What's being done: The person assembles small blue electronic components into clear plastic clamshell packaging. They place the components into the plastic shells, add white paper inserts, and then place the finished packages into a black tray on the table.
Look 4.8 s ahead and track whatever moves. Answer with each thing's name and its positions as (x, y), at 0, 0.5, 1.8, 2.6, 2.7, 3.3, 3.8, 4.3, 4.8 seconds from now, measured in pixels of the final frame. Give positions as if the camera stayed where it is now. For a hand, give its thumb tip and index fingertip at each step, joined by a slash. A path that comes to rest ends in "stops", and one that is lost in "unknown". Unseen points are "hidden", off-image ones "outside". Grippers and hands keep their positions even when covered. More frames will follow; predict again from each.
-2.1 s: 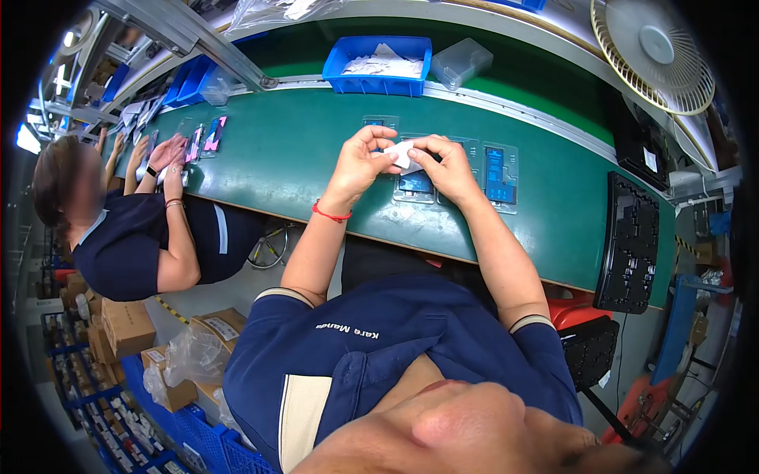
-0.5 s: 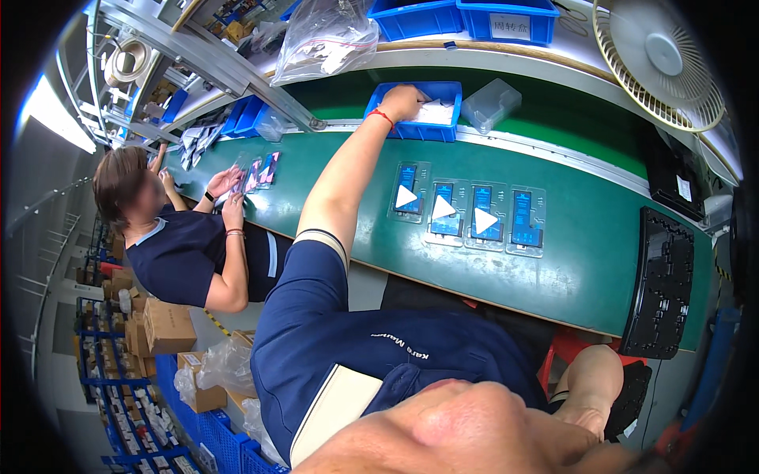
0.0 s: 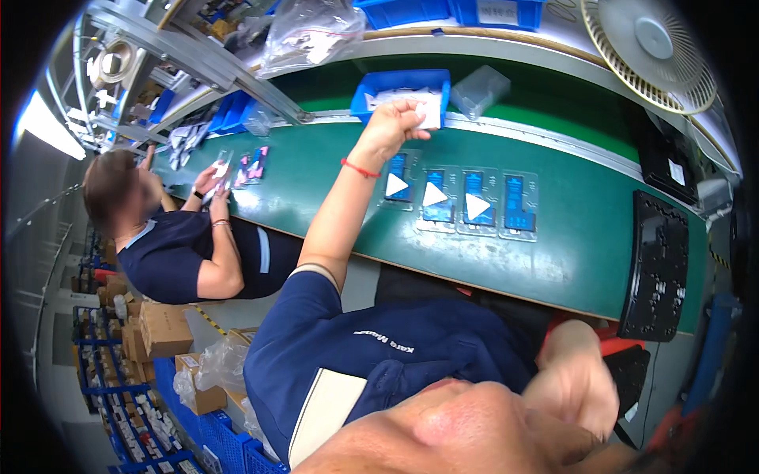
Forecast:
clear shell with blue component: (477, 200) (477, 200) (303, 172) stops
clear shell with blue component: (517, 205) (517, 205) (327, 177) stops
white paper triangle: (425, 113) (517, 198) (326, 184) stops
black molded tray: (655, 265) (655, 265) (655, 265) (687, 321) (667, 382) (613, 390) (599, 377) stops
stack of clear plastic shells: (480, 91) (480, 91) (480, 91) (480, 91) (480, 91) (480, 91) (480, 91) (510, 102) (533, 133)
left hand: (423, 112)/(428, 107) (475, 188)/(485, 175) (290, 169)/(280, 158) (468, 189)/(473, 181) (465, 190)/(471, 183) (470, 194)/(474, 187) (520, 195)/(523, 193) (501, 179)/(504, 178) (503, 183)/(505, 184)
right hand: (508, 468)/(531, 435) (522, 191)/(526, 188) (393, 209)/(395, 176) (673, 311)/(676, 307) (668, 351)/(669, 351) (614, 366)/(610, 370) (568, 146)/(574, 133) (514, 118)/(512, 109) (523, 144)/(552, 142)

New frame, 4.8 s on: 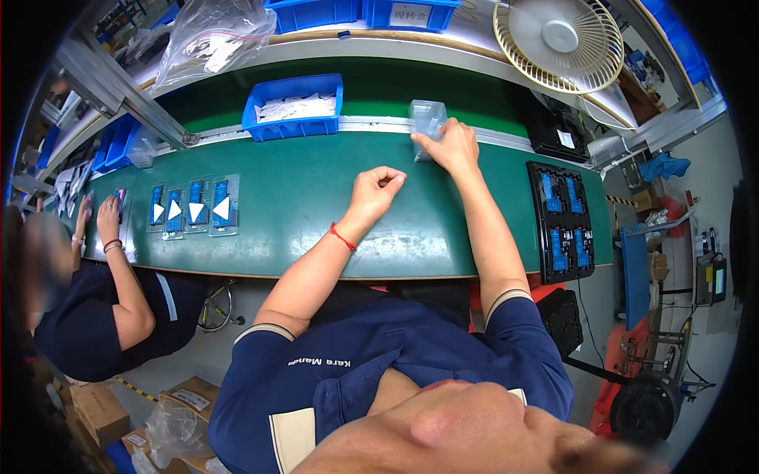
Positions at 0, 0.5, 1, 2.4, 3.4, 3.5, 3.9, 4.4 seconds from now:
stack of clear plastic shells: (427, 126) (442, 102) (416, 189) (469, 200) (402, 189) (402, 190) (368, 163) (400, 185)
left hand: (402, 177)/(404, 177) (401, 175)/(402, 176) (411, 178)/(406, 182) (459, 202)/(456, 207) (394, 185)/(395, 190) (392, 184)/(392, 189) (360, 157)/(361, 159) (390, 176)/(389, 182)
right hand: (418, 138)/(445, 132) (431, 120)/(460, 101) (419, 199)/(423, 184) (480, 211)/(484, 191) (398, 197)/(408, 166) (401, 196)/(407, 166) (425, 187)/(443, 162) (409, 184)/(412, 162)

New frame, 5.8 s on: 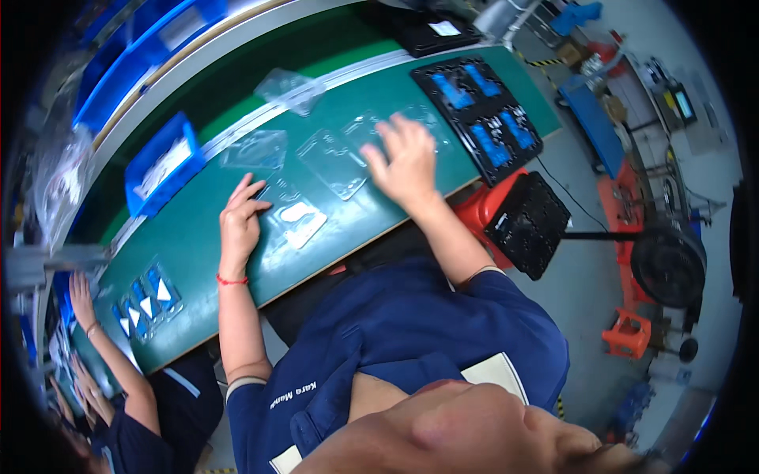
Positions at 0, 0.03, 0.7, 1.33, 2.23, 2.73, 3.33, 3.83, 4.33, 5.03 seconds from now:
blue L-shaped component: (482, 79) (482, 79) (482, 79) (482, 77) (393, 137) (316, 199) (292, 198) hidden hidden (279, 205)
blue L-shaped component: (451, 91) (451, 91) (451, 91) (451, 91) (445, 76) (367, 131) (245, 246) (300, 207) (323, 176) (326, 173)
blue L-shaped component: (490, 145) (490, 145) (490, 145) hidden hidden hidden (234, 253) (272, 224) (282, 211) (368, 158)
blue L-shaped component: (517, 129) (517, 129) (510, 119) hidden hidden hidden (226, 258) (261, 230) (269, 222) (297, 198)
left hand: (248, 206)/(266, 199) (247, 207)/(264, 199) (229, 207)/(237, 200) (286, 226)/(269, 208) (280, 217)/(266, 198) (353, 221)/(337, 181) (262, 253)/(256, 222) (303, 233)/(288, 201) (307, 224)/(294, 192) (323, 205)/(304, 177)
right hand: (376, 146)/(390, 127) (396, 131)/(411, 117) (491, 118)/(514, 124) (469, 81)/(499, 84) (425, 84)/(460, 76) (289, 196)/(301, 181) (286, 193)/(285, 170) (292, 196)/(279, 171) (320, 171)/(321, 137) (369, 151)/(374, 118)

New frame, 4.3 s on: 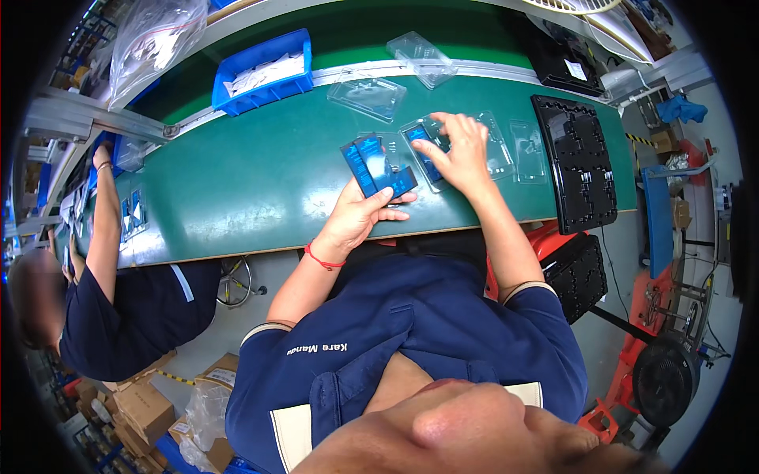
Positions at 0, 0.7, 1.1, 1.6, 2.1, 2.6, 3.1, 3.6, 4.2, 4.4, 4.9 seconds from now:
clear plastic shell: (382, 145) (382, 145) (382, 145) (332, 172) (227, 183) stops
clear plastic shell: (427, 154) (427, 154) (427, 154) (379, 150) (281, 154) stops
clear plastic shell: (529, 152) (529, 152) (529, 152) (464, 165) (378, 151) stops
blue L-shaped component: hidden (370, 159) (370, 159) (330, 165) (221, 185) stops
blue L-shaped component: (423, 150) (429, 149) (429, 149) (375, 147) (280, 151) stops
blue L-shaped component: (379, 166) (476, 152) (325, 149) stops
blue L-shaped component: (361, 171) (404, 159) (536, 147) (460, 159) (433, 157) (398, 157) (355, 158) stops
white paper triangle: hidden hidden hidden hidden hidden hidden (240, 90) (270, 169) (264, 179) (266, 182) (298, 180)
white paper triangle: hidden hidden hidden hidden hidden hidden hidden hidden (304, 164) (347, 157) (272, 169)
left hand: (391, 188)/(386, 153) (413, 177)/(400, 143) (443, 181)/(441, 134) (405, 182)/(390, 149) (270, 97)/(260, 89) (258, 72)/(253, 71) (244, 82)/(244, 78) (277, 161)/(282, 156) (285, 168)/(280, 158) (283, 175)/(277, 156) (310, 175)/(312, 156)
right hand: (419, 144)/(432, 114) (469, 145)/(485, 118) (527, 144)/(533, 138) (456, 169)/(466, 144) (364, 198)/(389, 134) (364, 198)/(384, 133) (354, 169)/(366, 128) (291, 157)/(287, 152) (297, 158)/(297, 152) (342, 147)/(342, 137) (343, 155)/(342, 154)

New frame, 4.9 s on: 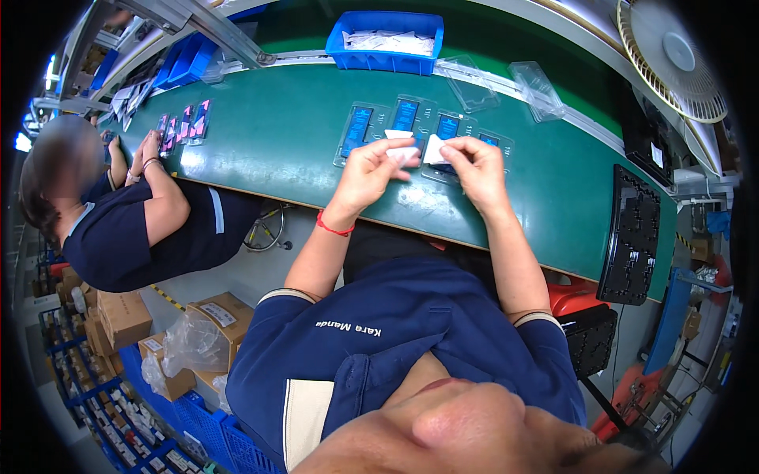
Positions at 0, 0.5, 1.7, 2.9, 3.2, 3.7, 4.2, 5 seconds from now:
black molded tray: (630, 235) (630, 235) (631, 241) (582, 348) (587, 361) (583, 346) (600, 341) (600, 341)
clear plastic shell: (358, 134) (365, 132) (231, 124) stops
clear plastic shell: (492, 152) (488, 164) (315, 119) stops
blue L-shaped component: (357, 133) (363, 126) (230, 119) stops
blue L-shaped component: (489, 145) (485, 156) (312, 112) stops
white paper triangle: (402, 155) hidden (232, 129) stops
white paper triangle: (364, 133) (284, 121) stops
white paper triangle: (435, 150) (482, 172) (309, 126) stops
clear plastic shell: (470, 84) (470, 84) (470, 84) (469, 98) (472, 103) (477, 106) (513, 138) (524, 179)
left hand: (405, 155)/(411, 137) (386, 161)/(374, 128) (414, 122)/(415, 98) (454, 112)/(454, 108) (452, 112)/(453, 108) (454, 114)/(455, 108) (481, 172)/(488, 165) (486, 168)/(493, 167)
right hand: (442, 150)/(441, 148) (456, 208)/(466, 155) (604, 250)/(620, 240) (577, 329)/(578, 332) (582, 338)/(584, 344) (572, 326)/(575, 334) (632, 239)/(638, 235) (490, 173)/(520, 135)

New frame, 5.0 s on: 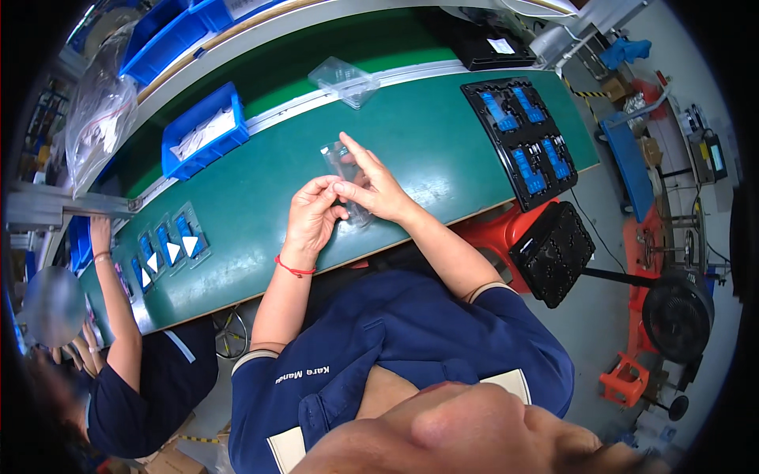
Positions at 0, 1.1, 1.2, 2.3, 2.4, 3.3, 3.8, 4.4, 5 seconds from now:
thin stack of clear plastic shells: (344, 82) (342, 78) (343, 79) (301, 129) (298, 132) hidden hidden hidden hidden
clear plastic shell: (347, 180) (367, 162) stops
clear plastic shell: hidden (405, 152) (405, 152) (405, 152) (405, 152) (405, 152) (417, 141) (414, 162) (414, 162)
clear plastic shell: hidden hidden hidden hidden hidden (308, 171) (327, 186) stops
left hand: (331, 185)/(338, 180) (337, 161)/(323, 147) (334, 162)/(324, 147) (299, 148)/(301, 148) (297, 150)/(300, 149) (253, 197)/(259, 199) (260, 193)/(266, 207) (290, 200)/(277, 191) (282, 200)/(280, 199)
right hand: (336, 188)/(345, 135) (350, 100)/(371, 63) (349, 97)/(368, 73) (322, 159)/(330, 120) (321, 157)/(328, 121) (301, 187)/(317, 144) (396, 159)/(420, 125) (532, 146)/(551, 143) (537, 138)/(557, 147)

